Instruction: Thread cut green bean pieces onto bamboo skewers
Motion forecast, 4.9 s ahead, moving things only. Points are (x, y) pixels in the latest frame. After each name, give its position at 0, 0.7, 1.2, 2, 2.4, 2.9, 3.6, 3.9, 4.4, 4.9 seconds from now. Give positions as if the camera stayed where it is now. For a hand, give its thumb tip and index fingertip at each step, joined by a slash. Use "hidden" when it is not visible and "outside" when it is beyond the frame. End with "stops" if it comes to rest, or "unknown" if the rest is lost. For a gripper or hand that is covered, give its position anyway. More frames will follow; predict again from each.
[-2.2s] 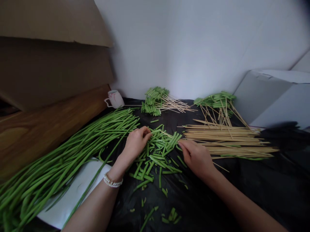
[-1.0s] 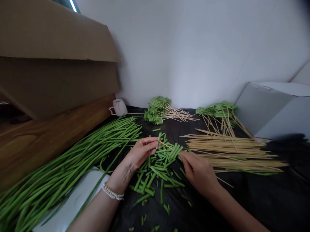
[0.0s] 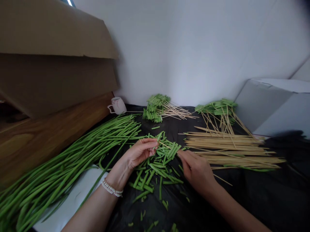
bamboo skewer with green bean pieces: (175, 150) (173, 152) (181, 143) (180, 144) (176, 147) (175, 148) (175, 148) (181, 141) (181, 142) (177, 146)
cut green bean piece: (158, 142) (167, 151) (176, 141) (175, 142) (171, 147) (170, 147) hidden hidden hidden hidden
cut green bean piece: hidden hidden (167, 155) (160, 139) (158, 136) (159, 138) (168, 146) (176, 138) (175, 138) (171, 142)
cut green bean piece: hidden hidden hidden hidden hidden hidden hidden hidden (166, 151) (158, 136)
left hand: (159, 145)/(158, 141) (168, 153)/(168, 150) (169, 155)/(169, 155) (162, 143)/(160, 142) (158, 139)/(159, 137) (160, 141)/(159, 139) (170, 149)/(169, 147) (174, 160)/(173, 158) (167, 154)/(166, 156) (162, 142)/(159, 135)
right hand: (183, 157)/(175, 155) (180, 159)/(173, 157) (188, 150)/(182, 147) (187, 152)/(181, 148) (184, 154)/(178, 151) (183, 155)/(177, 153) (184, 155)/(177, 153) (189, 149)/(183, 145) (188, 150)/(182, 146) (185, 153)/(179, 150)

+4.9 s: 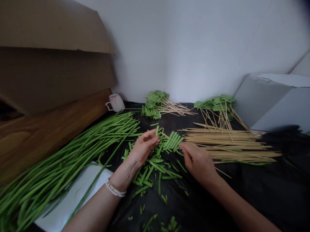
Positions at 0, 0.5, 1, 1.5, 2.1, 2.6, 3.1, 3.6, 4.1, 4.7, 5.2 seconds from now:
cut green bean piece: (157, 132) (159, 133) (159, 133) (160, 134) (164, 142) (167, 139) (167, 139) stops
cut green bean piece: hidden hidden hidden hidden hidden hidden (155, 143) (158, 133) stops
left hand: (160, 138)/(158, 131) (160, 137)/(160, 132) (158, 137)/(158, 134) (158, 139)/(158, 136) (165, 145)/(164, 144) (152, 139)/(152, 139) (156, 146)/(158, 145) (158, 136)/(157, 134) (157, 136)/(156, 134) (159, 138)/(157, 135) (159, 139)/(158, 138)
right hand: (184, 149)/(178, 146) (183, 150)/(177, 148) (182, 151)/(176, 150) (181, 152)/(175, 151) (179, 153)/(173, 154) (183, 150)/(177, 147) (182, 150)/(177, 148) (181, 151)/(175, 149) (181, 151)/(175, 149) stops

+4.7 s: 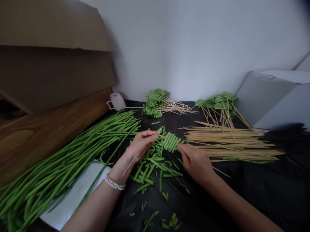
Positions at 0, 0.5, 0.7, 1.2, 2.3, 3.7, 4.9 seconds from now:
cut green bean piece: (159, 132) (159, 133) (160, 133) (164, 138) (168, 135) (165, 138) hidden
cut green bean piece: hidden hidden hidden hidden (160, 142) (160, 134) (162, 139)
left hand: (159, 136)/(158, 133) (160, 137)/(158, 136) (160, 138)/(159, 137) (165, 141)/(163, 140) (160, 145)/(160, 145) (161, 137)/(159, 135) (162, 142)/(160, 140)

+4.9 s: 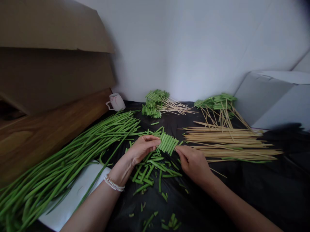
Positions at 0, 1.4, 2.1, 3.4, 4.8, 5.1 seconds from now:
bamboo skewer with green bean pieces: (169, 144) (174, 138) (171, 141) (169, 142) (165, 137) (159, 135)
cut green bean piece: (161, 140) (166, 133) (163, 136) hidden hidden hidden
cut green bean piece: hidden (160, 138) (159, 131) (159, 133) (149, 128) (140, 123)
left hand: (162, 142)/(160, 140) (162, 140)/(159, 140) (159, 136)/(159, 132) (159, 137)/(158, 135) (152, 131)/(150, 129) (145, 125)/(141, 124)
right hand: (179, 151)/(174, 152) (185, 145)/(179, 143) (182, 149)/(176, 149) (181, 150)/(176, 150) (181, 149)/(175, 146) (181, 149)/(175, 147)

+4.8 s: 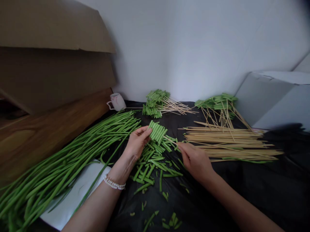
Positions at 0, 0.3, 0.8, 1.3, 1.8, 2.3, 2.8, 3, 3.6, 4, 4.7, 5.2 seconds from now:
bamboo skewer with green bean pieces: (166, 137) (160, 135) (157, 132) (208, 100) (222, 110) (221, 111) (221, 111) hidden hidden hidden hidden hidden
bamboo skewer: hidden hidden hidden hidden hidden hidden (213, 142) (213, 144) (215, 154) (208, 151) (207, 153) (210, 156)
cut green bean piece: (150, 128) (141, 123) (135, 120) hidden hidden hidden hidden hidden hidden hidden hidden hidden
cut green bean piece: hidden hidden hidden hidden hidden hidden hidden hidden (150, 142) (155, 135) (163, 133) (163, 135)
left hand: (153, 130)/(151, 128) (146, 125)/(142, 124) (146, 126)/(139, 124) (164, 137)/(161, 128) (183, 172)/(185, 165) (186, 174)/(187, 165) (183, 167)/(184, 161) (166, 142)/(168, 143) (146, 145)/(151, 145) (156, 140)/(156, 139) (162, 139)/(161, 136) (163, 141)/(160, 138)
right hand: (181, 149)/(175, 146) (182, 148)/(176, 147) (183, 147)/(179, 149) (212, 122)/(207, 123) (219, 117)/(227, 111) (208, 129)/(207, 132) (202, 139)/(201, 142) (195, 138)/(193, 138) (185, 146)/(181, 144) (187, 145)/(180, 139) (186, 147)/(177, 139) (186, 148)/(177, 141)

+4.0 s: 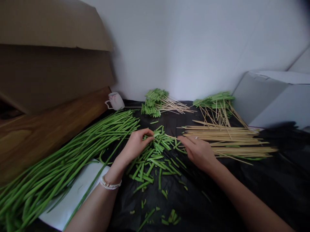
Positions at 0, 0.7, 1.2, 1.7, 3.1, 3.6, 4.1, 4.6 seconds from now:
bamboo skewer: (206, 149) (205, 151) (208, 153) (209, 157) (199, 156) (205, 153) (203, 153) (200, 152)
cut green bean piece: (155, 134) (162, 132) (162, 134) (163, 135) (168, 140) (178, 138) (177, 139) (175, 141)
cut green bean piece: hidden hidden hidden hidden hidden hidden (159, 139) (155, 131)
left hand: (155, 139)/(155, 138) (161, 138)/(160, 135) (162, 139)/(159, 136) (164, 140)/(161, 138) (169, 144)/(167, 143) (158, 140)/(159, 139) (159, 140)/(159, 139) (156, 132)/(156, 131)
right hand: (185, 143)/(178, 138) (184, 145)/(176, 138) (184, 147)/(176, 140) (182, 148)/(175, 141) (179, 149)/(173, 144) (187, 144)/(181, 138) (185, 145)/(179, 139) (184, 146)/(177, 141)

